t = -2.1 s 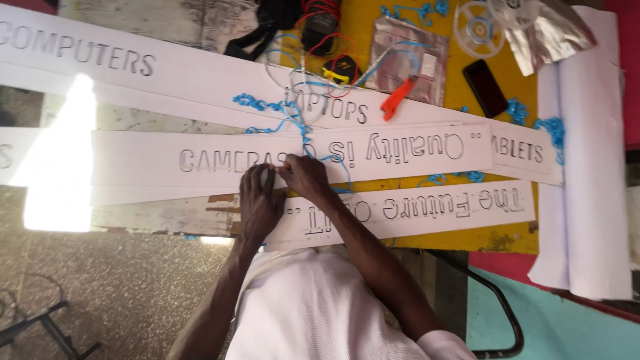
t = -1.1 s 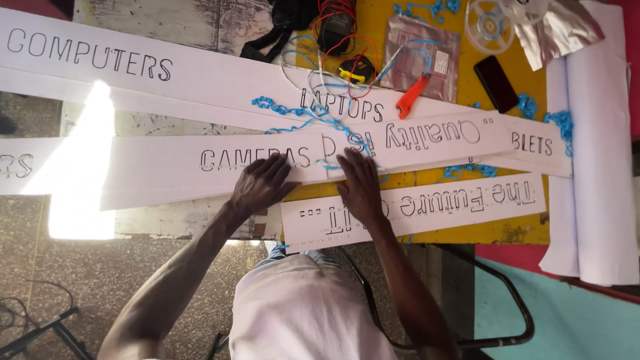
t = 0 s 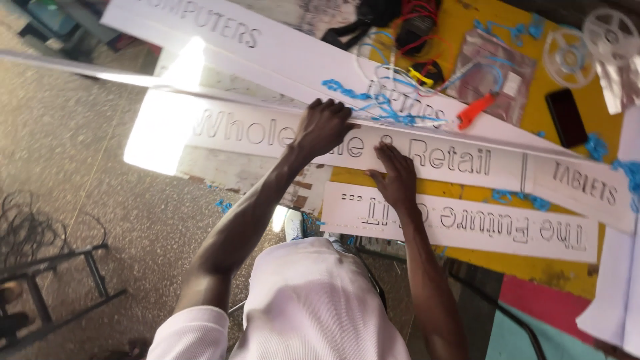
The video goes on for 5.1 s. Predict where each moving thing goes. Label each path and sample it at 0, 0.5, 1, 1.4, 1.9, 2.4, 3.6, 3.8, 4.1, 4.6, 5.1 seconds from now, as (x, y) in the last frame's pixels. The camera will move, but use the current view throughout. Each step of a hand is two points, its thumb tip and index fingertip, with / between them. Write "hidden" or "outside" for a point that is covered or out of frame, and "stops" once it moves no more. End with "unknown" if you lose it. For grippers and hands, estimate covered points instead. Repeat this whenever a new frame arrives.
white PRINTERS CAMERAS sign strip: (170, 87) (173, 79) (213, 103) (234, 115) (228, 112) (237, 129) (208, 123) stops
white Quality is our Priority sign strip: (350, 118) (362, 124) (387, 139) (400, 153) (387, 144) (389, 156) (386, 163) stops
white The Future of IT sign strip: (458, 220) (458, 220) (454, 221) (459, 221) (458, 206) (457, 215) (393, 215) stops
white Wholesale & Retail sign strip: (350, 145) (362, 135) (385, 148) (387, 149) (391, 150) hidden hidden hidden hidden hidden hidden
tangled LED strip with blue backing: (380, 105) (380, 105) (380, 105) (380, 105) (380, 105) (380, 105) (380, 105) (380, 105) (383, 117) (391, 103) (413, 126)
left hand: (354, 127)/(347, 119) (356, 134)/(350, 113) (338, 140)/(349, 135) (347, 158)/(357, 148) (365, 148)/(370, 139) (343, 179)/(358, 152) (258, 172)/(257, 168) (252, 169)/(245, 171) (338, 112)/(342, 95) (342, 76)/(339, 70) (341, 97)/(349, 79)
right hand: (364, 171)/(374, 147) (380, 136)/(383, 133) (379, 205)/(390, 178) (379, 243)/(394, 203) (395, 202)/(401, 201) (403, 218)/(397, 204) (377, 177)/(387, 156) (395, 149)/(406, 130) (394, 136)/(396, 131) (422, 112)/(423, 104) (524, 124)/(530, 121)

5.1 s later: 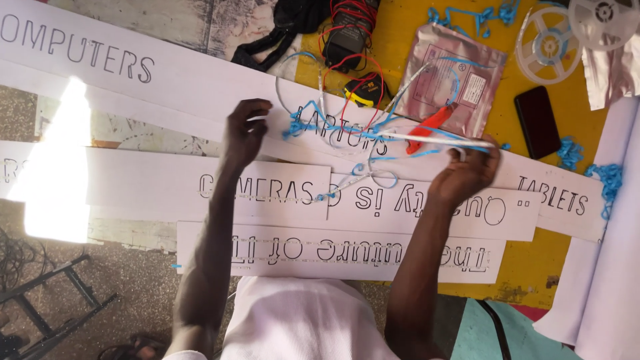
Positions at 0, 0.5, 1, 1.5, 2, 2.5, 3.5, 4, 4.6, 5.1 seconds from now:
white PRINTERS CAMERAS sign strip: (115, 177) (115, 177) (115, 177) (115, 177) (115, 177) (115, 177) (115, 177) (98, 176) (105, 121) (86, 94)
white The Future of IT sign strip: (342, 253) (342, 253) (342, 253) (342, 253) (306, 258) (310, 252) stops
tangled LED strip with blue backing: (365, 135) (361, 146) (423, 158) (389, 153) stops
left hand: (265, 127)/(270, 106) (352, 146)/(359, 147) (249, 170)/(251, 160) (242, 217)/(239, 202) (163, 235)/(163, 222) (219, 258)/(209, 235) (166, 272)/(166, 254) (21, 255)/(20, 238) outside outside
right hand: (481, 143)/(488, 139) (366, 163)/(372, 133) (444, 180)/(461, 143) (286, 209)/(289, 183) (252, 215)/(251, 187) (274, 216)/(273, 195) (241, 269)/(238, 250) (110, 244)/(112, 222) (56, 162)/(33, 147) (34, 150)/(88, 155)

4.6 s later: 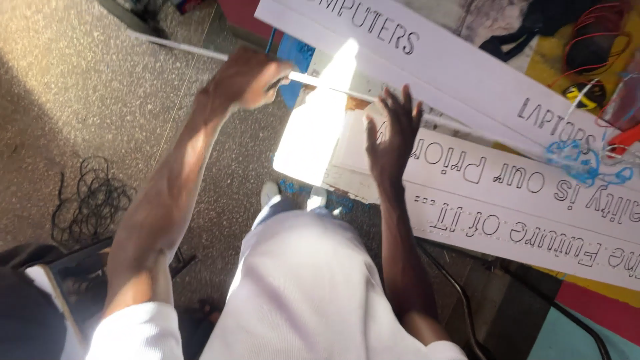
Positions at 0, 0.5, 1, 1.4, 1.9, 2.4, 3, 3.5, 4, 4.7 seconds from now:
white PRINTERS CAMERAS sign strip: (350, 92) (365, 66) (408, 52) (400, 56) (418, 39) (343, 71) (198, 144) (176, 93) (197, 83) (356, 100)
left hand: (274, 86)/(293, 76) (268, 46)/(294, 30) (295, 63)/(312, 72) (327, 47)/(341, 53) (331, 38)/(340, 48) (283, 17)/(290, 34) (171, 15)/(182, 29) outside (174, 1)/(184, 23) (252, 86)/(285, 98)
right hand: (368, 118)/(376, 101) (361, 104)/(401, 116) (257, 83)/(323, 83) (303, 97)/(361, 114) (309, 78)/(339, 82) (221, 86)/(246, 86) (121, 125)/(134, 129) (117, 63)/(145, 89) (124, 52)/(140, 62) (196, 59)/(226, 70)

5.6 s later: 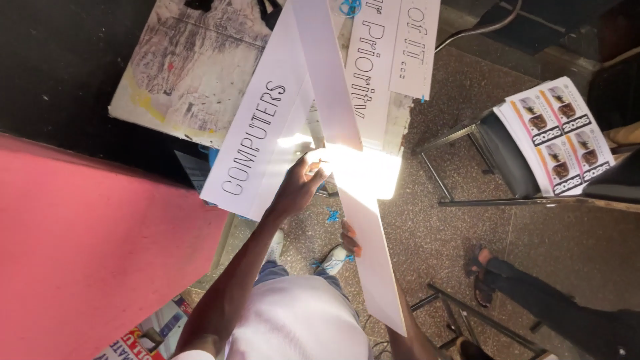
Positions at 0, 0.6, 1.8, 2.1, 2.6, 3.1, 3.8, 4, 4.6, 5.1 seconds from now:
white PRINTERS CAMERAS sign strip: (330, 90) (355, 103) (370, 110) (353, 105) (360, 108) (352, 106) (285, 79) (279, 80) stops
white Quality is our Priority sign strip: (375, 15) (375, 15) (375, 15) (375, 15) (375, 15) (375, 15) (375, 15) (375, 15) (420, 6) (429, 5)
white The Future of IT sign strip: (418, 20) (418, 20) (418, 20) (418, 20) (418, 20) (418, 20) (418, 20) (418, 20) (418, 20) outside
white COMPUTERS LAPTOPS TABLETS sign strip: (285, 45) (278, 58) (248, 43) (299, 56) (277, 45) (289, 45) hidden hidden hidden hidden
long plain white strip: (305, 100) (305, 100) (305, 100) (267, 80) (233, 74) (243, 73) hidden hidden hidden hidden
left hand: (328, 171)/(325, 154) (241, 182)/(223, 156) (160, 129)/(177, 112) (244, 184)/(251, 162) (202, 142)/(202, 123) (207, 149)/(210, 131) (242, 160)/(242, 149) (303, 170)/(302, 157) (390, 149)/(355, 114) (390, 130)/(353, 104)
right hand: (370, 195)/(355, 211) (327, 189)/(310, 174) (341, 183)/(336, 196) (335, 177)/(320, 182) (336, 189)/(313, 170) (336, 182)/(327, 166) (298, 179)/(302, 165) (348, 178)/(353, 170) (396, 146)/(394, 131) (431, 91)/(441, 86)

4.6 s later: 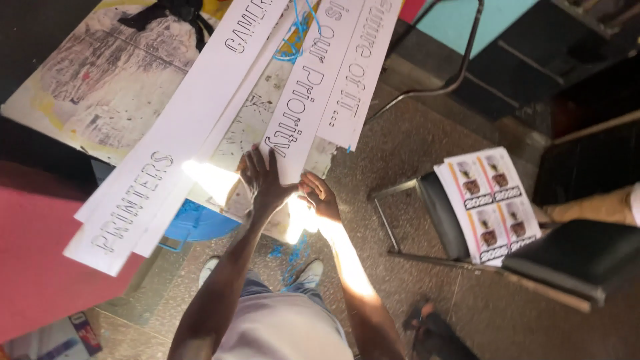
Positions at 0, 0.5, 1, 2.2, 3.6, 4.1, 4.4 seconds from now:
white Quality is our Priority sign strip: (320, 55) (331, 56) (287, 31) (325, 30) (289, 54) (310, 64) (301, 77)
white The Future of IT sign strip: (362, 50) (375, 44) (380, 39) (372, 90) (393, 90) (355, 92) (298, 97)
white Wholesale & Retail sign strip: hidden (316, 71) (316, 71) hidden (290, 58) hidden hidden
left hand: (303, 188)/(272, 147) (296, 170)/(269, 137) (228, 136)/(235, 129) (310, 160)/(294, 127) (257, 150)/(258, 129) (284, 175)/(273, 152) (285, 188)/(298, 176)
right hand: (305, 187)/(308, 171) (351, 138)/(368, 135) (363, 124)/(363, 115) (356, 187)/(362, 173) (388, 203)/(392, 182) (353, 203)/(358, 182) (308, 210)/(316, 192)

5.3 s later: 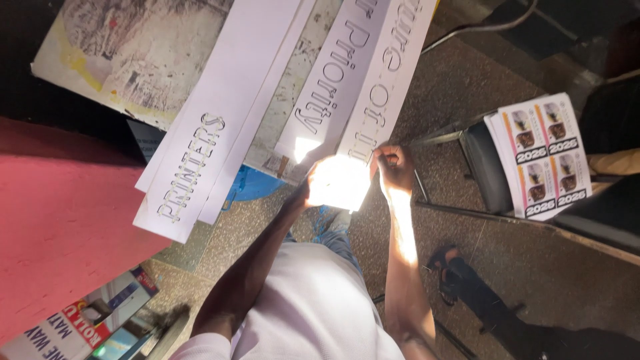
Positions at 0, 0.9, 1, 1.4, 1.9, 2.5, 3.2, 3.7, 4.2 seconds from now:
white The Future of IT sign strip: (388, 80) (406, 47) (412, 48) (403, 36) (394, 34) (410, 13) stops
short white LED strip piece with blue tip: (368, 180) (484, 100) (457, 93) (444, 43) outside outside outside outside outside
left hand: (356, 179)/(357, 159) (343, 90)/(332, 69) (343, 84)/(341, 73) (338, 89)/(339, 82) (350, 99)/(349, 93) outside outside outside outside
right hand: (377, 150)/(382, 149) (511, 69)/(512, 69) (476, 58)/(476, 58) (454, 26)/(456, 27) outside outside outside outside outside

